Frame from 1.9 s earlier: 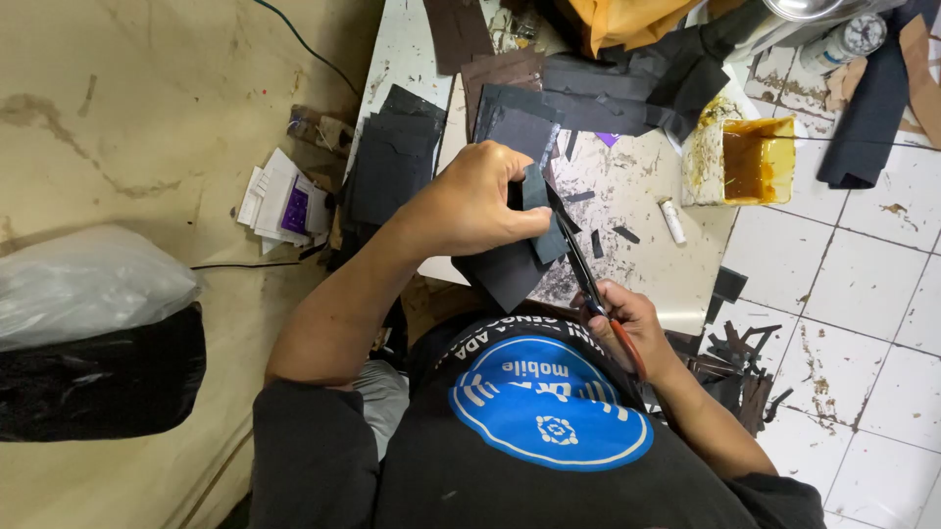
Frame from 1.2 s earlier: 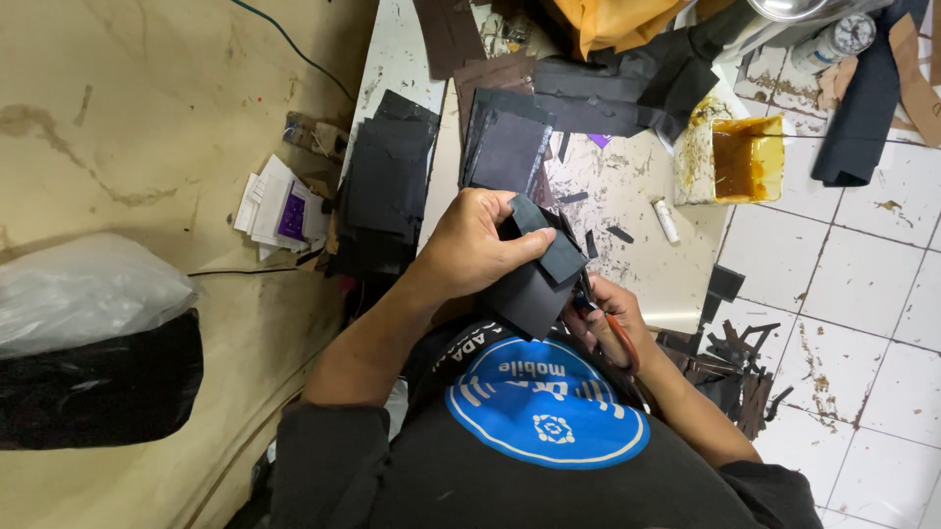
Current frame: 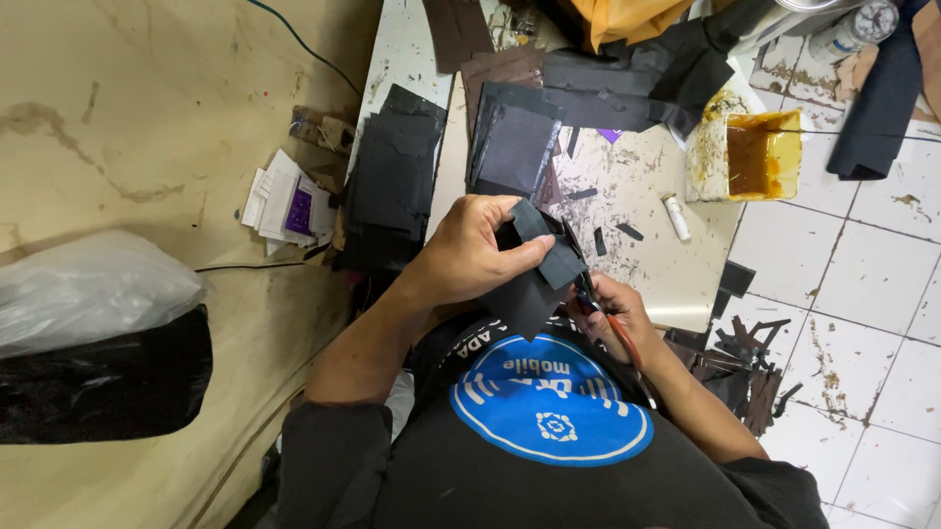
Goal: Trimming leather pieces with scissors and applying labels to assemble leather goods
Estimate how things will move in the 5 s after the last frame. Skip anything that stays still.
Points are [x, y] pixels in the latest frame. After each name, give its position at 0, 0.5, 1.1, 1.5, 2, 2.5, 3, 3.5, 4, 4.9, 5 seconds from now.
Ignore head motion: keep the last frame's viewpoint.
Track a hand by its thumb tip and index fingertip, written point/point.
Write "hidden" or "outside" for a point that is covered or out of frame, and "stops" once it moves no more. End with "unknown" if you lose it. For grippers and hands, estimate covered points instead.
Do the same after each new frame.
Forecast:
orange-handled scissors: [593, 300] [594, 297] [601, 277] [594, 267] [600, 267] [632, 242] [618, 208] [627, 206] [619, 203] [622, 246] [608, 271]
black leather pocket piece: [534, 275] [534, 276] [414, 213] [394, 172] stops
black leather pocket piece: [513, 156] [513, 156] [513, 156] [513, 156] [513, 156] [564, 173] [613, 206] [654, 243] [616, 244] [583, 203] [589, 187]
left hand: [546, 243]/[543, 248] [550, 240]/[540, 251] [424, 214]/[412, 168] [387, 187]/[370, 122] [429, 169]/[396, 122] [548, 145]/[525, 110] [548, 195]/[550, 210] [570, 210]/[568, 198] [556, 215]/[557, 206] [544, 203]/[535, 183] [541, 199]/[531, 182]
right hand: [592, 314]/[568, 300] [584, 311]/[570, 300] [604, 294]/[575, 284] [598, 278]/[571, 275] [601, 278]/[576, 274] [609, 259]/[606, 243] [558, 228]/[595, 191] [584, 214]/[604, 195] [581, 218]/[598, 196] [597, 264]/[595, 247] [597, 293]/[582, 281]

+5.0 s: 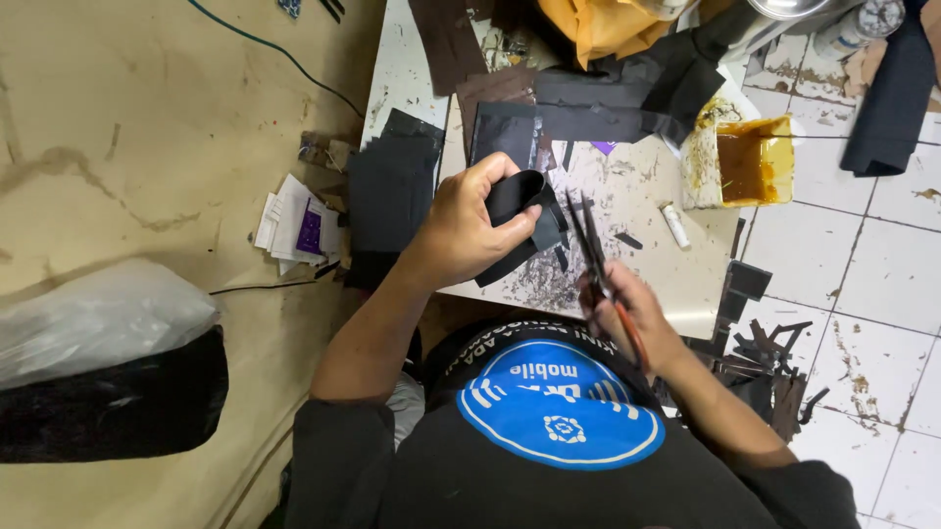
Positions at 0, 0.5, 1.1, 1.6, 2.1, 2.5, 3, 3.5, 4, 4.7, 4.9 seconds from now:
orange-handled scissors: [603, 282] [593, 295] [592, 298] [593, 298] [592, 300] [589, 301] [588, 304] [585, 303] [585, 298] [588, 291] [601, 282]
black leather pocket piece: [523, 223] [529, 227] [528, 230] [525, 231] [524, 232] [522, 233] [520, 241] [525, 251] [547, 268] [544, 269] [516, 275]
left hand: [530, 215]/[520, 199] [540, 223]/[531, 204] [538, 225]/[529, 206] [535, 226]/[528, 206] [535, 224]/[525, 205] [532, 226]/[523, 208] [530, 230]/[523, 214] [549, 233]/[539, 221] [561, 233]/[552, 235] [554, 245]/[547, 235] [502, 255]/[500, 225]
right hand: [592, 305]/[579, 293] [590, 315]/[576, 306] [588, 320]/[574, 308] [588, 320]/[574, 313] [588, 317]/[576, 318] [588, 320]/[576, 321] [585, 321]/[572, 318] [585, 328]/[566, 320] [594, 317]/[558, 310] [593, 306]/[570, 308] [612, 294]/[578, 289]

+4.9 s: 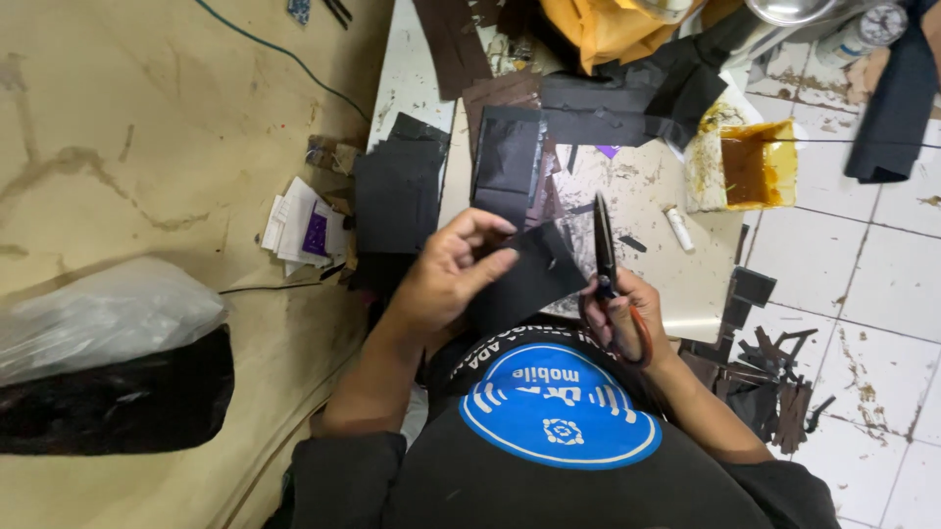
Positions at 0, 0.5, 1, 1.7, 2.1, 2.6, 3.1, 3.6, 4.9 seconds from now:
orange-handled scissors: [609, 284] [613, 276] [662, 278] [646, 274] [644, 236] [621, 237] [614, 236] [612, 230] [628, 237]
black leather pocket piece: [525, 275] [403, 213] [401, 203] stops
black leather pocket piece: [506, 169] [506, 169] [506, 169] [522, 187] [652, 244] [616, 262] [557, 279] [527, 270] [524, 244]
left hand: [511, 255]/[510, 226] [370, 194]/[359, 189] [599, 306]/[611, 262] [521, 160]/[473, 116] [568, 212]/[559, 198] [582, 235]/[591, 240] [572, 250]/[576, 259] [561, 248]/[550, 258] [544, 230]/[523, 230]
right hand: [620, 295]/[585, 291] [623, 287]/[591, 285] [669, 290]/[634, 284] [644, 288]/[623, 281] [582, 261]/[611, 225] [563, 266]/[593, 224] [578, 244]/[591, 228] [568, 244]/[579, 227] [589, 261]/[602, 241]

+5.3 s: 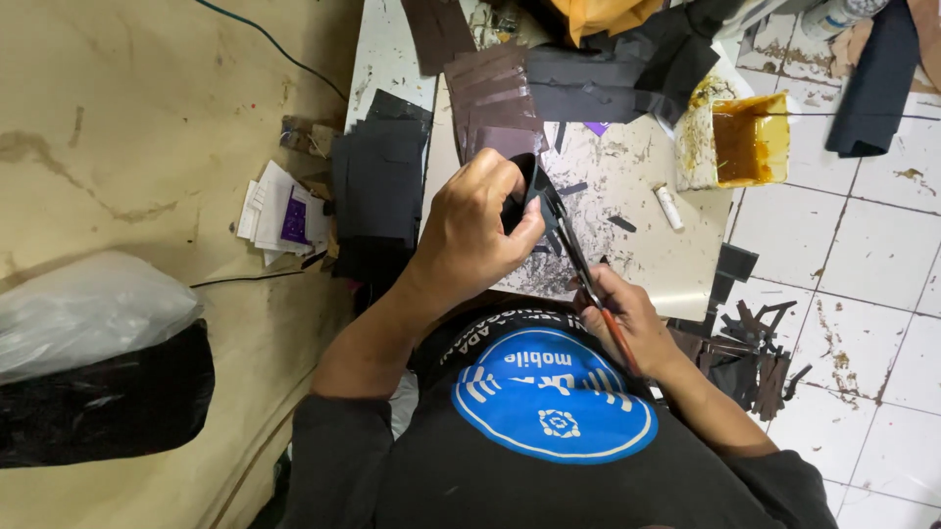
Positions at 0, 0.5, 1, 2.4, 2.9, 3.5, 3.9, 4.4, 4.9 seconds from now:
black leather pocket piece: [529, 206] [536, 207] [528, 208] [533, 267] [529, 272] [535, 268] [531, 267] [400, 209] [382, 194]
left hand: [531, 203]/[517, 201] [534, 208]/[521, 205] [533, 208]/[516, 208] [543, 221]/[521, 229] [540, 231]/[521, 239] [544, 223]/[523, 233] [543, 223]/[522, 232] [404, 177]/[374, 151] [504, 156]/[495, 102]
right hand: [583, 307]/[573, 294] [581, 300]/[565, 290] [582, 301]/[569, 296] [590, 294]/[561, 294] [590, 297]/[564, 294] [583, 292]/[567, 299] [581, 298]/[560, 299] [611, 290]/[579, 286] [620, 290]/[585, 287]

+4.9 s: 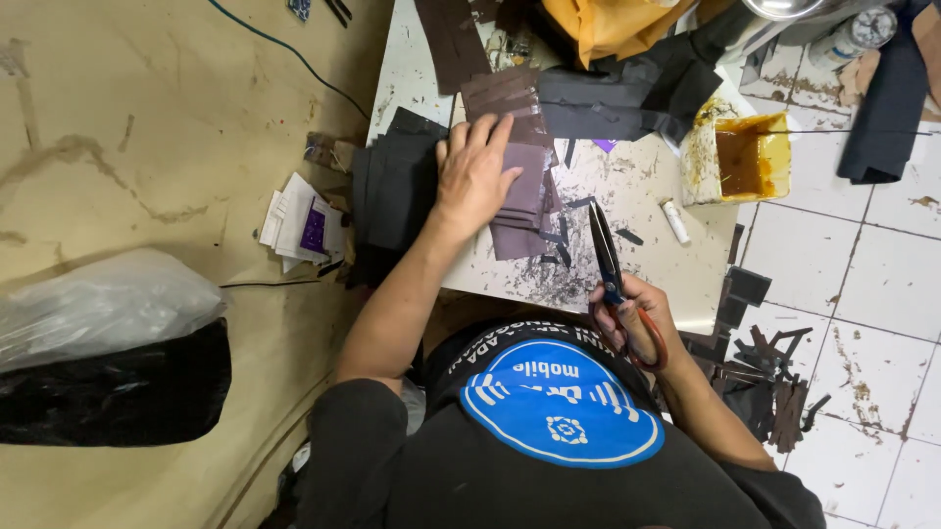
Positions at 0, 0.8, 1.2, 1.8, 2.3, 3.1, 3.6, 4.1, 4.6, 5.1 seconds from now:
orange-handled scissors: [613, 287] [627, 276] [636, 257] [624, 211] [605, 193] [597, 191] [594, 190] [594, 190] [602, 180] [600, 179]
brown leather pocket piece: [519, 182] [507, 160] [521, 186] [516, 201] [531, 199] [531, 221] [525, 232] [525, 241] [506, 279] [501, 276]
stack of brown leather pieces: [513, 129] [513, 129] [513, 129] [513, 129] [513, 129] [513, 129] [513, 129] [513, 129] [513, 129] [498, 155]
left hand: [515, 171]/[508, 121] [495, 144]/[485, 134] [487, 153]/[491, 151] [511, 175]/[523, 176] [545, 258]/[558, 237] [511, 207]/[505, 177] [500, 206]/[497, 189] [516, 224]/[519, 212] [495, 270]/[504, 264] [487, 271]/[498, 263]
right hand: [626, 297]/[593, 296] [623, 286]/[600, 280] [607, 268]/[611, 254] [612, 234]/[629, 194] [603, 221]/[616, 182] [601, 223]/[602, 192] [562, 250]/[558, 241] [571, 229]/[571, 220] [587, 228]/[592, 206] [531, 205]/[545, 162]

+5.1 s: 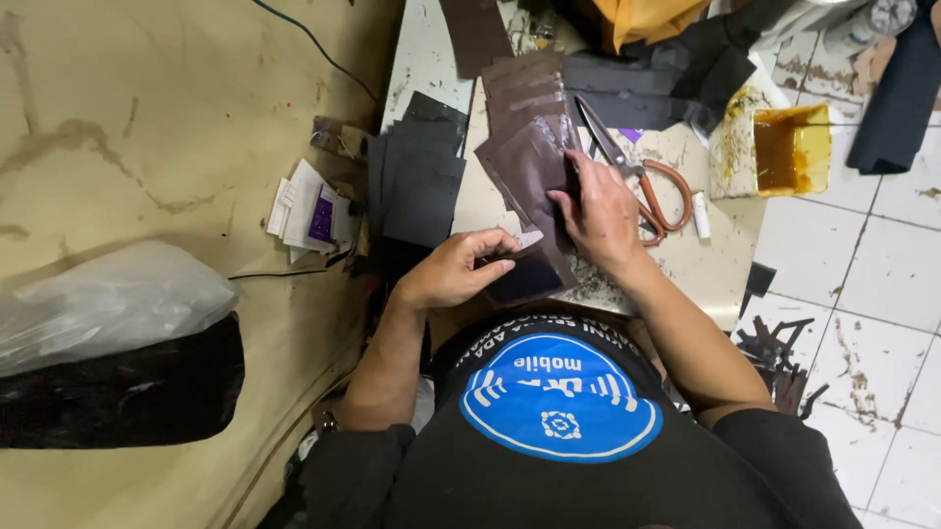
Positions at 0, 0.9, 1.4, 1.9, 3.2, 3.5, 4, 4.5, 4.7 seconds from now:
brown leather pocket piece: [525, 272] [529, 247] [544, 256] [537, 256] [540, 249] [544, 248] [550, 253] [551, 239] [550, 237]
stack of brown leather pieces: [532, 147] [536, 124] stops
purple printed card: [631, 134] [631, 134] [631, 134] hidden [655, 232] [660, 232] [639, 222] [638, 215] [627, 217]
black fabric sheet: [647, 85] [647, 85] [647, 85] [661, 79] stops
left hand: [509, 265]/[520, 257] [510, 235]/[520, 225] [531, 244]/[537, 229] [534, 232]/[534, 225] [542, 236]/[528, 205] [544, 238]/[526, 205] [556, 234]/[546, 219] [563, 218]/[573, 213] [567, 217]/[576, 209]
right hand: [551, 196]/[568, 152] [667, 201]/[673, 188] [628, 163]/[635, 151] [639, 140]/[632, 131] [708, 223]/[732, 188] [706, 225]/[707, 208] [674, 226]/[688, 209] [675, 219]/[689, 202] [663, 219]/[676, 201]

